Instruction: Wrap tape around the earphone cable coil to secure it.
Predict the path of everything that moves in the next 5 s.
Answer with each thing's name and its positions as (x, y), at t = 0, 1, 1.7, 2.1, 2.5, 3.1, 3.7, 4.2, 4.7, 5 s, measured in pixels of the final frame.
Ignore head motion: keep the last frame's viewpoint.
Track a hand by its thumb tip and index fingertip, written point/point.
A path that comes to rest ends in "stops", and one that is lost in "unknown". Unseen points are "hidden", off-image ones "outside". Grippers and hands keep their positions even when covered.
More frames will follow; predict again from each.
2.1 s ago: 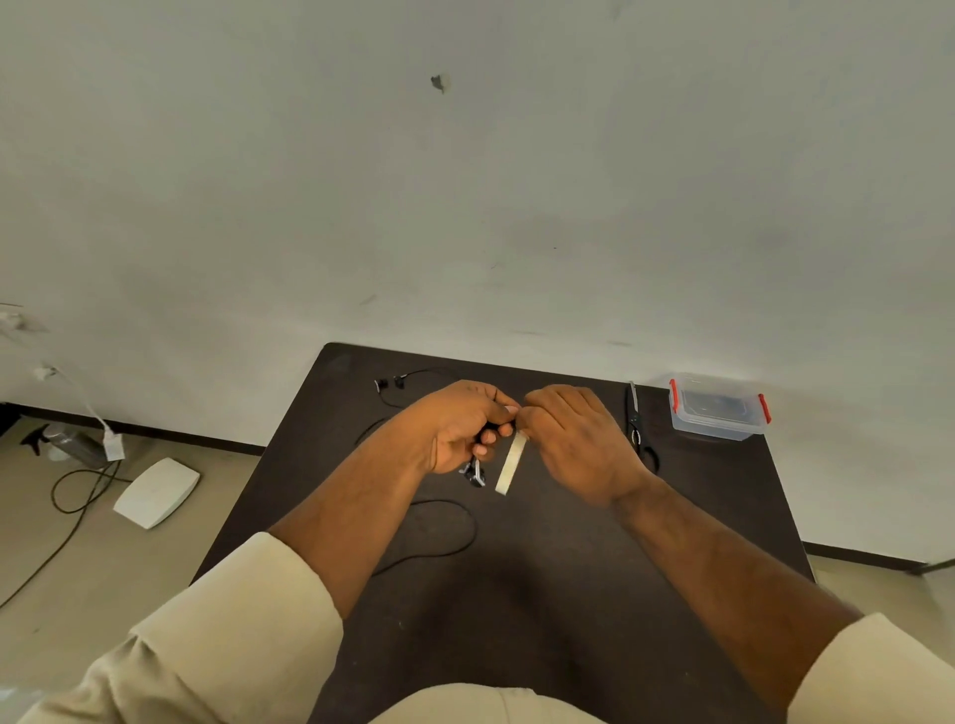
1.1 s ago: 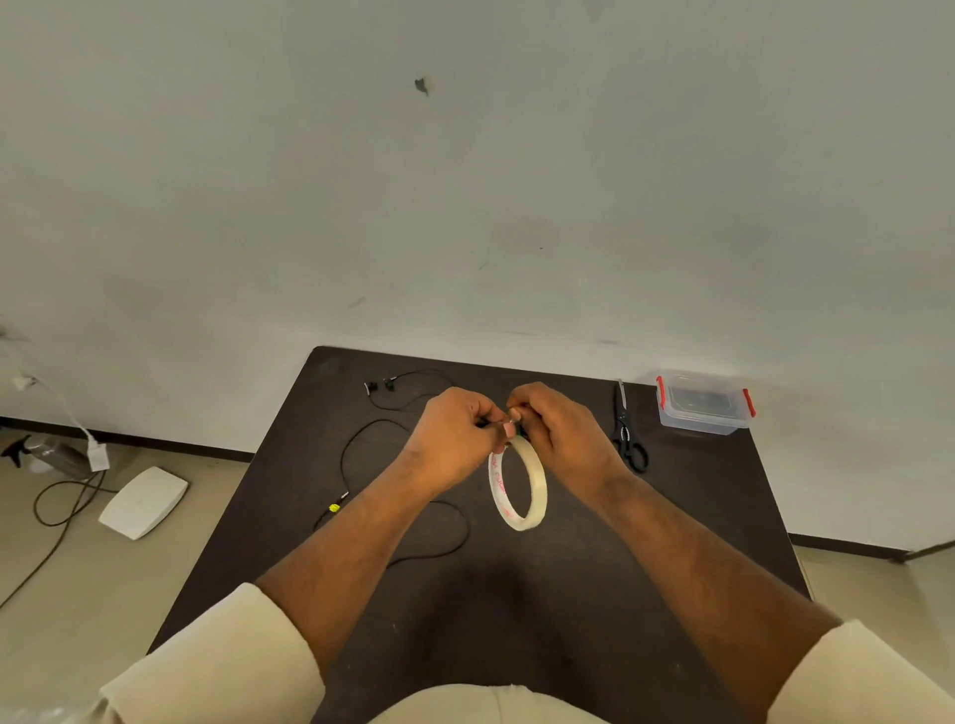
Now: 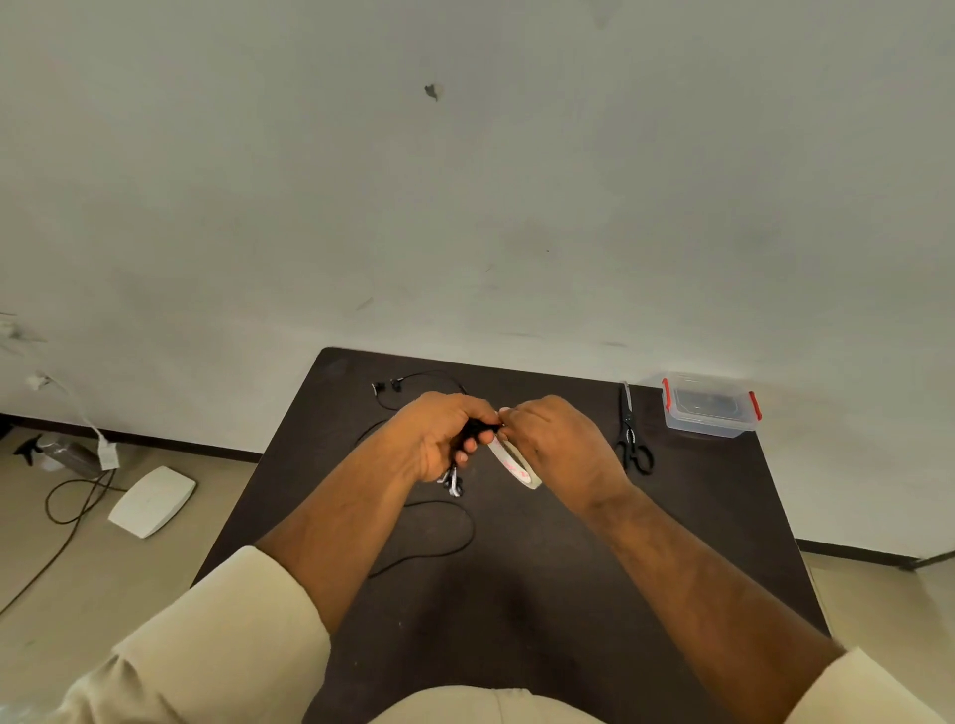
roll of clear tape: (516, 460) (505, 425) (489, 384) (514, 365) (519, 377) (543, 375) (561, 382) (539, 429) (520, 459) (506, 454)
coiled black earphones: (480, 428) (513, 398) (511, 421) (526, 417) (532, 425) (532, 424) (576, 416) (529, 377) (521, 399) (513, 396)
left hand: (495, 423)/(497, 430) (522, 434)/(525, 431) (459, 409)/(498, 382) (497, 343)/(515, 354) (529, 413)/(519, 350) (530, 432)/(571, 332) (552, 435)/(561, 415) (473, 360)/(492, 342) (522, 414)/(515, 407) (507, 400)/(499, 406)
right hand: (509, 440)/(507, 422) (515, 400)/(513, 401) (520, 426)/(512, 421) (528, 432)/(538, 419) (534, 432)/(547, 429) (533, 435)/(543, 424) (565, 401)/(545, 410) (545, 378)/(530, 370) (521, 405)/(513, 383) (516, 420)/(510, 381)

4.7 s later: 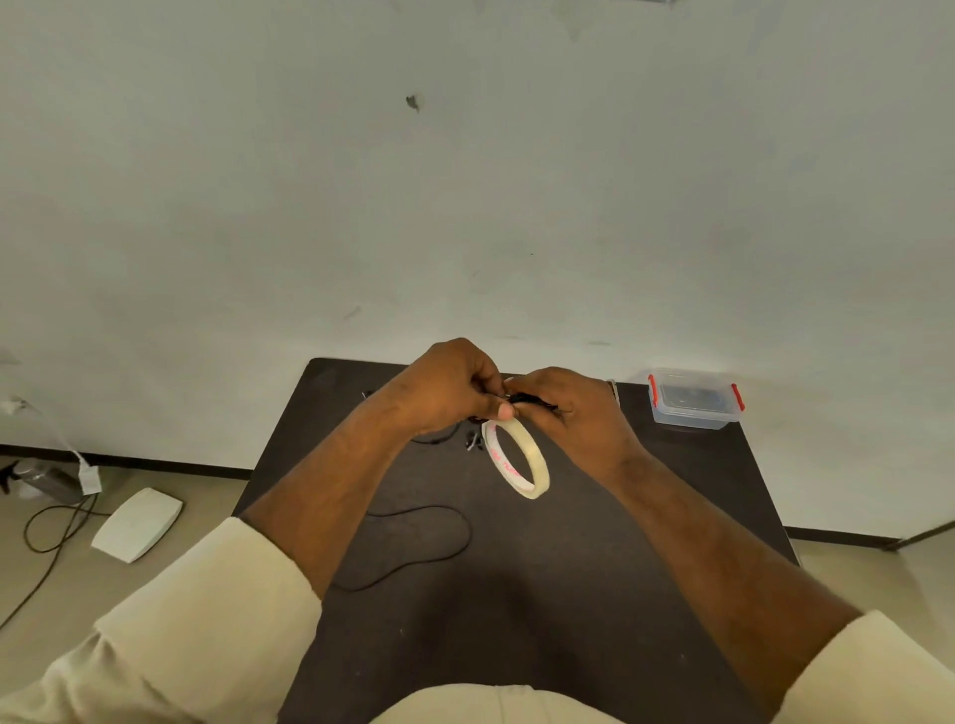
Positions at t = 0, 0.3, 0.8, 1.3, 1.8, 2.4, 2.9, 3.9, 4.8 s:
roll of clear tape: (515, 457) (501, 453) (489, 451) (515, 456) (526, 420) (523, 414) (525, 475) (512, 431) (519, 393)
coiled black earphones: (513, 399) (505, 396) (507, 412) (535, 439) (521, 474) (489, 436) (522, 434) (512, 445) (538, 432)
left hand: (515, 413)/(508, 406) (500, 400)/(492, 406) (506, 420)/(493, 417) (514, 431)/(515, 421) (506, 469)/(515, 460) (485, 430)/(500, 432) (512, 437)/(517, 427) (529, 416)/(531, 452) (531, 440)/(530, 420)
right hand: (514, 404)/(505, 383) (510, 419)/(502, 381) (510, 415)/(504, 427) (509, 398)/(505, 425) (511, 405)/(516, 371) (527, 455)/(526, 439) (515, 501)/(501, 458) (523, 451)/(528, 448) (530, 420)/(552, 410)

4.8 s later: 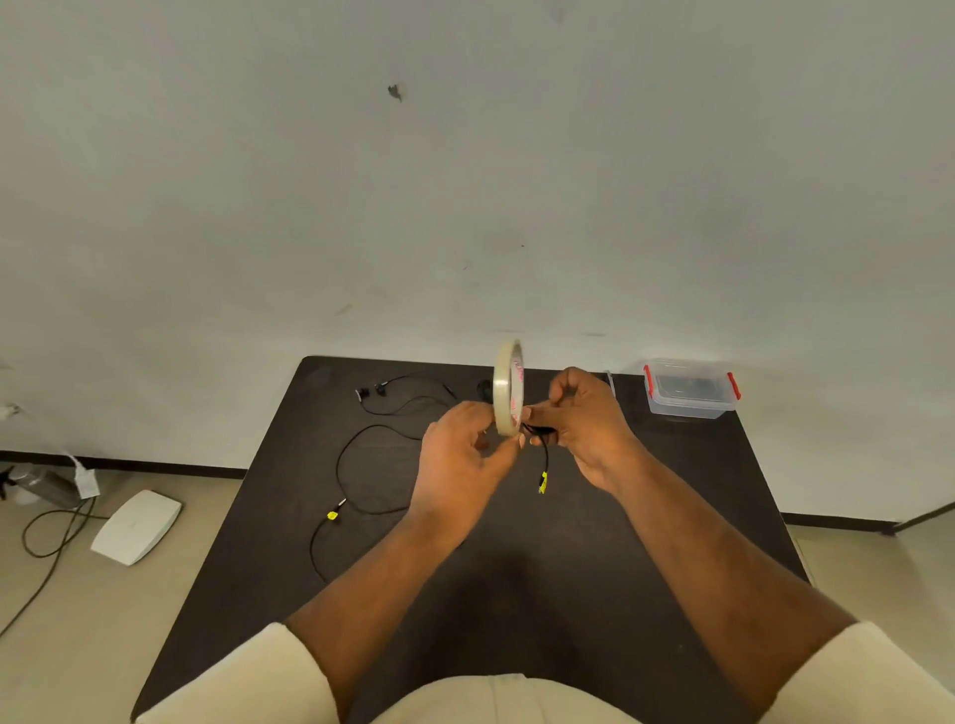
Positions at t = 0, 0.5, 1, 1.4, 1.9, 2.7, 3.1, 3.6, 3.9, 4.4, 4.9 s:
roll of clear tape: (509, 388) (513, 452) (491, 433) (496, 426) (480, 491) (505, 475) (518, 496) (514, 492) (531, 489) (528, 502) (590, 499)
coiled black earphones: (530, 427) (513, 399) (495, 416) (499, 422) (483, 455) (486, 431) (495, 433) (496, 431) (502, 439) (514, 441) (554, 425)
left hand: (522, 436)/(520, 415) (472, 468)/(507, 444) (502, 435)/(502, 430) (504, 433)/(494, 418) (482, 457)/(489, 446) (472, 440)/(477, 440) (482, 439)/(489, 439) (498, 445)/(501, 433) (497, 429)/(503, 444) (504, 445)/(506, 458) (546, 437)/(547, 438)
right hand: (522, 415)/(544, 405) (528, 404)/(524, 395) (508, 415)/(503, 407) (510, 425)/(511, 416) (497, 467)/(482, 451) (482, 466)/(494, 472) (483, 446)/(471, 455) (494, 438)/(490, 452) (512, 429)/(508, 444) (509, 458)/(503, 458) (560, 476)/(558, 461)

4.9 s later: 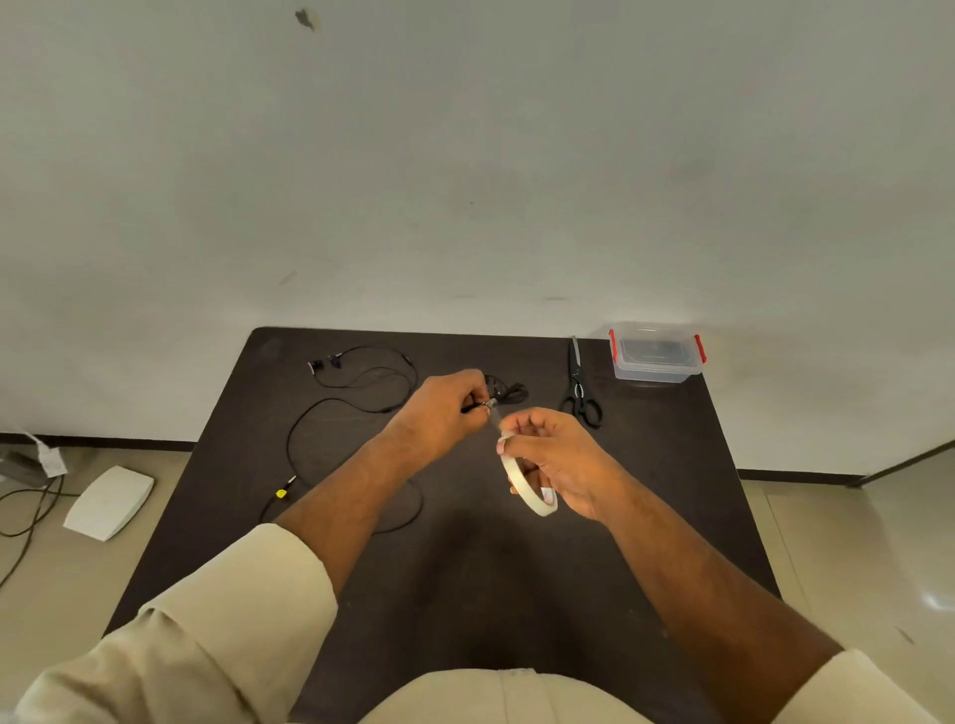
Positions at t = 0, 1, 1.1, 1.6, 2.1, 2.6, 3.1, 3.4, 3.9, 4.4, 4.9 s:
roll of clear tape: (528, 475) (517, 456) (514, 456) (521, 451) (480, 463) (461, 468) (477, 460) (477, 471) (481, 481) (440, 513) (440, 513)
coiled black earphones: (494, 399) (504, 412) (502, 409) (499, 410) (469, 398) (451, 401) (469, 389) (474, 400) (483, 417) (461, 414) (472, 423)
black scissors: (576, 387) (576, 387) (577, 380) (566, 407) (602, 419) (550, 422) (560, 415) (546, 421) (545, 430) (554, 455) (533, 471)
left hand: (485, 411)/(485, 413) (510, 415)/(506, 418) (508, 410)/(505, 415) (504, 408)/(507, 408) (473, 399)/(478, 405) (451, 404)/(457, 410) (473, 392)/(479, 400) (476, 403)/(482, 412) (486, 421)/(488, 427) (461, 416)/(466, 423) (484, 427)/(480, 425)
right hand: (497, 453)/(498, 436) (533, 421)/(535, 417) (563, 401)/(564, 405) (585, 425)/(595, 424) (635, 406)/(650, 421) (588, 426)/(602, 444) (596, 427)/(605, 438) (581, 435)/(584, 437) (581, 436)/(586, 438) (574, 478)/(580, 483) (544, 499)/(565, 509)

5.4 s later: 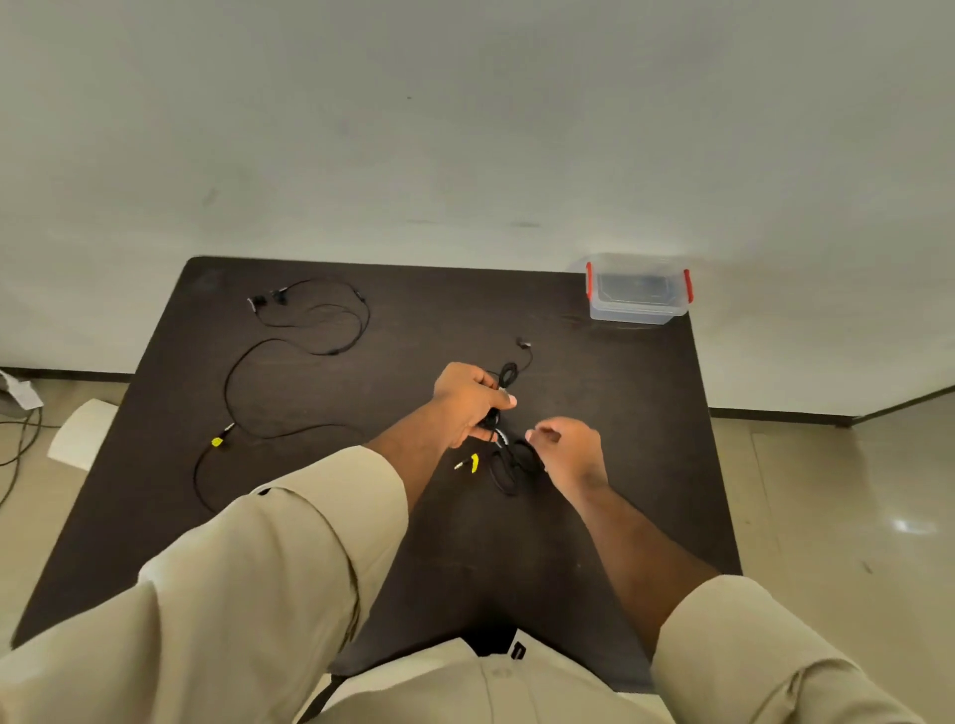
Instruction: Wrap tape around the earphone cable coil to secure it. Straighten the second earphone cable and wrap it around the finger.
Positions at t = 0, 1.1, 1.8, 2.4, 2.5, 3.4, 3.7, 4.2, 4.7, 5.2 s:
coiled black earphones: (501, 391) (537, 373) (548, 395) stops
loose black earphones: (251, 351) (251, 351) (251, 351) (244, 401) (269, 377) (163, 86) (218, 80) (264, 5) (264, 20) outside
left hand: (517, 402)/(500, 396) (459, 379)/(466, 389) (196, 464)/(178, 453) (159, 412)/(143, 408) (151, 409)/(151, 380) outside outside outside outside outside
right hand: (531, 433)/(533, 436) (534, 393)/(535, 407) (265, 460)/(271, 465) (171, 400)/(196, 404) (181, 355)/(197, 361) (350, 32)/(401, 93) (352, 147)/(367, 145) outside (177, 74)/outside outside

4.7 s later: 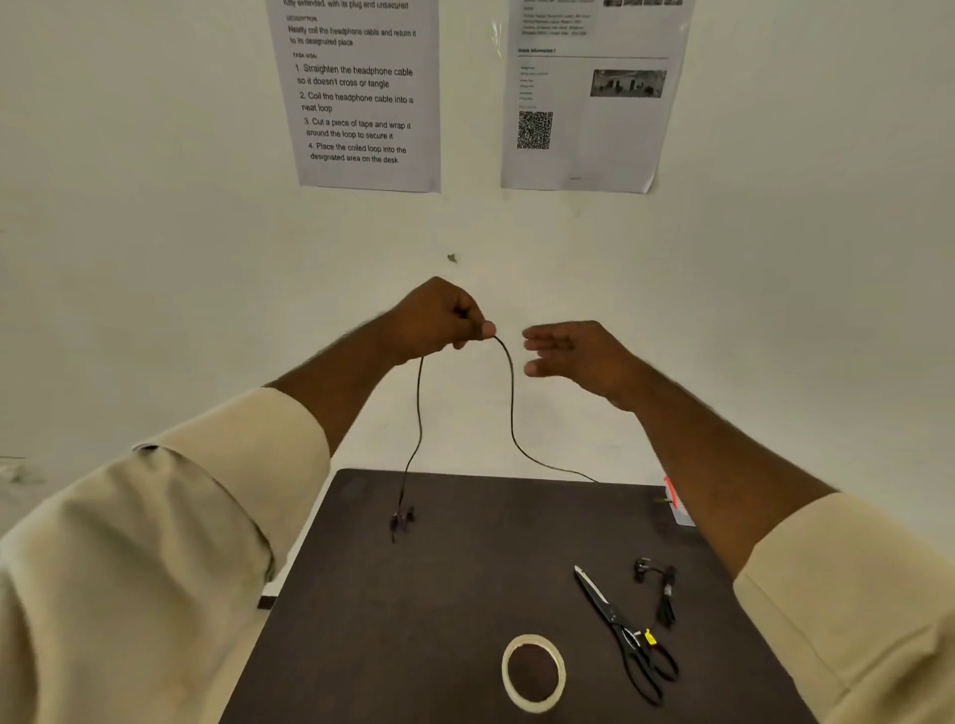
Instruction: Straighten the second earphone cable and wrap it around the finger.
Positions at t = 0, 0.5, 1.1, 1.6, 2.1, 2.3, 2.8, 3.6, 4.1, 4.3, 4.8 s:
loose black earphones: (498, 339) (498, 329) (496, 344) (482, 329) (486, 382) (461, 331) (553, 332) (467, 473) (499, 497) (495, 494) (519, 495)
left hand: (494, 328)/(477, 338) (464, 326)/(448, 335) (480, 331)/(470, 338) (447, 336)/(433, 346) (455, 344)/(446, 352) (438, 326)/(431, 338) (366, 347)/(376, 350) (458, 487)/(463, 479) (475, 511)/(478, 480) (475, 496)/(476, 504) (401, 484)/(396, 464)
right hand: (527, 375)/(523, 338) (535, 339)/(540, 339) (465, 357)/(460, 341) (508, 332)/(509, 338) (445, 366)/(438, 339) (462, 335)/(463, 342) (567, 328)/(577, 336) (458, 467)/(468, 477) (500, 502)/(507, 508) (504, 499)/(510, 503) (543, 493)/(547, 497)

